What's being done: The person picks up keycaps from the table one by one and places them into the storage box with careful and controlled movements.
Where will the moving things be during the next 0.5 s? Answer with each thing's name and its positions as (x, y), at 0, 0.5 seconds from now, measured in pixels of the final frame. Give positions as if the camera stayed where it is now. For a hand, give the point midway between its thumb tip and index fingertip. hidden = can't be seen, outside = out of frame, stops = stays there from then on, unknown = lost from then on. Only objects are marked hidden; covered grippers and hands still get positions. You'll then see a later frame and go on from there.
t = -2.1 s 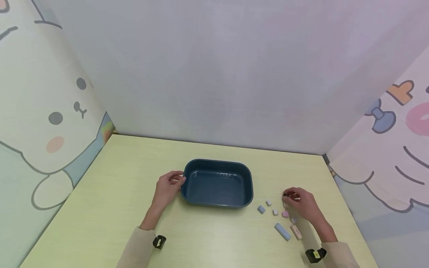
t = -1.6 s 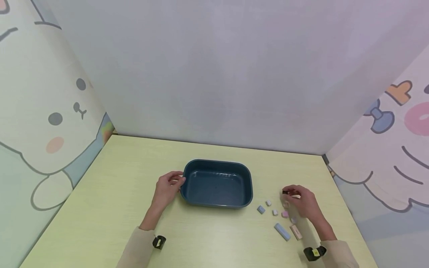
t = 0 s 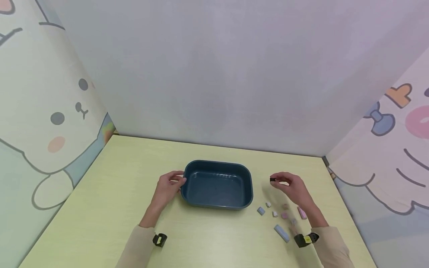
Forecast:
small black keycap: (272, 179) (264, 175)
right hand: (273, 183) (265, 178)

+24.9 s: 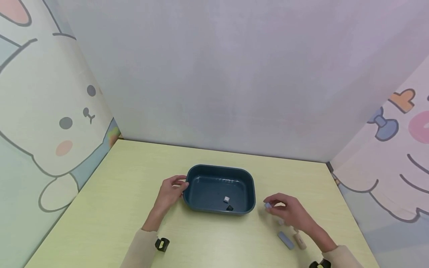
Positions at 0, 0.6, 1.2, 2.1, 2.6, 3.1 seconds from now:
small light blue keycap: (268, 205) (268, 200) (266, 197) (258, 190) (253, 188) (247, 188)
right hand: (268, 209) (268, 205) (266, 200) (258, 193) (252, 192) (246, 191)

